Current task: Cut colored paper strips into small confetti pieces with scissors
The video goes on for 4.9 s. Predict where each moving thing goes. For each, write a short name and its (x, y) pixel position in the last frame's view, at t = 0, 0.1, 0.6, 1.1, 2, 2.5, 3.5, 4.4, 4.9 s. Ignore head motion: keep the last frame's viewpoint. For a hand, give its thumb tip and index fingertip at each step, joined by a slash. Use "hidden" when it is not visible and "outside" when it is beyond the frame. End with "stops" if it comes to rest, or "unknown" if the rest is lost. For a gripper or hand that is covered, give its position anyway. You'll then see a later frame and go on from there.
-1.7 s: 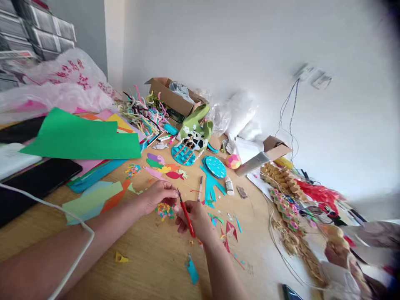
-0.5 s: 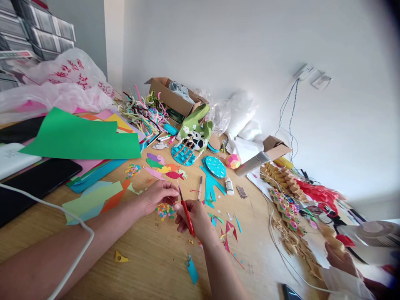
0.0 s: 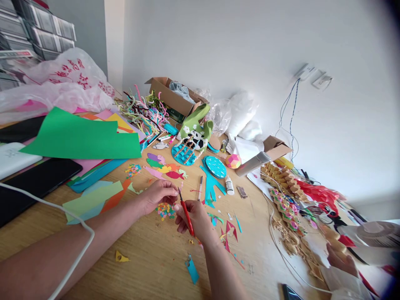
red-handled scissors: (186, 212) (186, 212) (186, 213) (186, 212) (187, 213) (187, 213) (197, 202) (230, 233) (232, 230)
small red paper piece: (177, 194) (177, 194) (178, 194) (178, 194) (178, 194) (178, 194) (182, 200) (172, 195) (177, 207)
left hand: (179, 194)/(178, 195) (179, 193)/(178, 194) (181, 195)/(179, 195) (181, 194)/(179, 194) (180, 193)/(178, 194) (180, 193)/(179, 193) (185, 201)/(181, 202) (170, 197)/(168, 202) (174, 206)/(174, 208)
right hand: (172, 207)/(178, 217) (172, 206)/(178, 216) (173, 207)/(179, 216) (172, 206)/(179, 217) (173, 207)/(180, 217) (172, 208)/(180, 216) (183, 197)/(187, 198) (218, 227)/(222, 232) (226, 217)/(228, 228)

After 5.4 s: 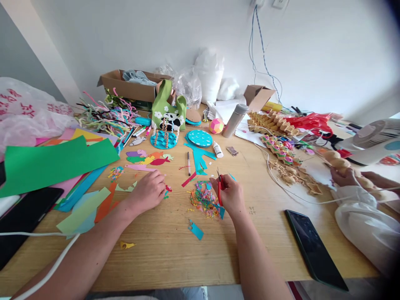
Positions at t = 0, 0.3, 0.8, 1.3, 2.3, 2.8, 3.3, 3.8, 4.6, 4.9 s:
red-handled scissors: (219, 187) (219, 188) (220, 187) (219, 189) (188, 178) (216, 168) (241, 168) (249, 169) (217, 192) (215, 193)
left hand: (166, 189)/(166, 194) (165, 188)/(165, 194) (157, 179)/(168, 177) (146, 186)/(158, 188) (137, 182)/(144, 177) (143, 173)/(148, 172) (143, 169)/(145, 172) (141, 168)/(144, 170) (140, 169)/(146, 164) (139, 169)/(147, 161)
right hand: (212, 181)/(218, 188) (211, 181)/(219, 188) (212, 181)/(220, 189) (211, 181)/(220, 188) (182, 169)/(185, 174) (207, 159)/(208, 163) (236, 157)/(233, 162) (247, 158)/(243, 163) (217, 192)/(217, 194) (214, 193)/(216, 195)

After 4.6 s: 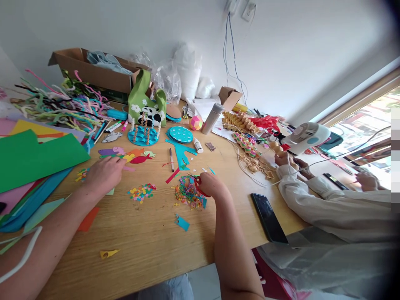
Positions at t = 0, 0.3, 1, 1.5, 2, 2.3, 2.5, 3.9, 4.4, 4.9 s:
red-handled scissors: (199, 185) (198, 186) (206, 181) (220, 180) (227, 177) (231, 178) (224, 179) (170, 181) (158, 186) (153, 189)
pink paper strip: hidden hidden hidden (212, 174) (214, 173) (215, 173) (210, 173) (149, 186) (133, 193) (121, 194)
left hand: (119, 168)/(125, 163) (118, 169)/(127, 159) (121, 173)/(132, 166) (121, 174)/(133, 167) (124, 174)/(135, 168) (160, 175)/(163, 166) (191, 177)/(190, 167) (152, 182)/(157, 185) (136, 186)/(145, 186) (125, 187)/(131, 187)
right hand: (200, 184)/(199, 187) (197, 186)/(198, 188) (207, 180)/(207, 182) (217, 174)/(219, 175) (221, 172)/(224, 173) (220, 173)/(223, 173) (215, 173)/(219, 174) (154, 185)/(161, 181) (133, 193)/(145, 190) (132, 199)/(144, 193)

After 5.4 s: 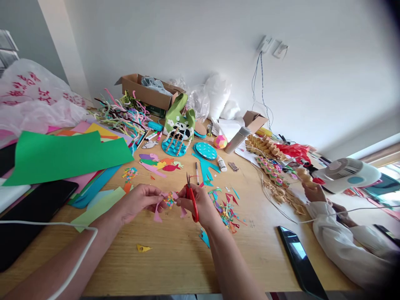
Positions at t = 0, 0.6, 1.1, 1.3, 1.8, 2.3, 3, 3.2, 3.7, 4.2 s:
red-handled scissors: (191, 197) (184, 205) (179, 205) (171, 208) (181, 203) (191, 197) (197, 195) (198, 194) (202, 194) (198, 195)
pink paper strip: (163, 197) (162, 198) (158, 190) (162, 187) (152, 186) (160, 197) (161, 194) (162, 193) (173, 192) (184, 192)
pink paper offcut: (157, 217) (148, 219) hidden hidden hidden hidden (160, 217) stops
left hand: (167, 198)/(168, 200) (169, 196)/(166, 202) (164, 183)/(163, 183) (167, 183)/(166, 185) (159, 178)/(157, 178) (165, 197)/(163, 201) (163, 195)/(159, 201) (164, 194)/(163, 198) (175, 192)/(175, 195) (186, 191)/(185, 195)
right hand: (174, 202)/(181, 197) (169, 206)/(176, 204) (160, 207)/(168, 202) (159, 207)/(166, 206) (167, 202)/(174, 200) (190, 196)/(190, 198) (199, 192)/(198, 197) (196, 191)/(196, 193) (190, 192)/(194, 193) (183, 192)/(189, 191)

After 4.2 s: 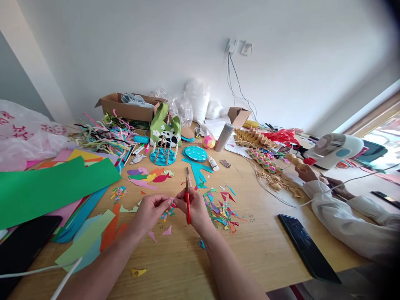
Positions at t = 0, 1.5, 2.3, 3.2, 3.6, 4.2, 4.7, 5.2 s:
red-handled scissors: (188, 202) (175, 214) (172, 216) stops
pink paper strip: (173, 202) (164, 197) stops
left hand: (174, 200)/(175, 204) (162, 195)/(161, 196) (164, 198)/(163, 201) stops
right hand: (171, 202)/(178, 199) (162, 210)/(168, 216) (158, 214)/(158, 220) (158, 214)/(160, 222) (159, 214)/(161, 223) (159, 214)/(165, 227) stops

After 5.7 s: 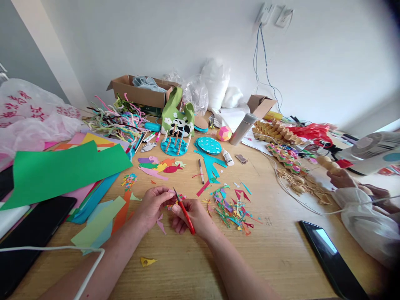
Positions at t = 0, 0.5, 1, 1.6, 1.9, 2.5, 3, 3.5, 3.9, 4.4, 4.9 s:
red-handled scissors: (184, 211) (184, 211) (191, 194) (196, 191) stops
pink paper strip: (174, 193) (174, 193) (179, 176) (187, 178) stops
left hand: (176, 194)/(174, 195) (175, 192)/(173, 193) (177, 171)/(179, 176) (188, 176)/(187, 177) stops
right hand: (172, 208)/(172, 222) (170, 207)/(173, 222) (179, 189)/(179, 200) (186, 185)/(182, 195) (186, 186)/(184, 197) (186, 186)/(185, 197) (186, 186)/(185, 196) (186, 187)/(185, 198) (186, 187)/(184, 197) (186, 188)/(184, 198) (185, 189)/(188, 201)

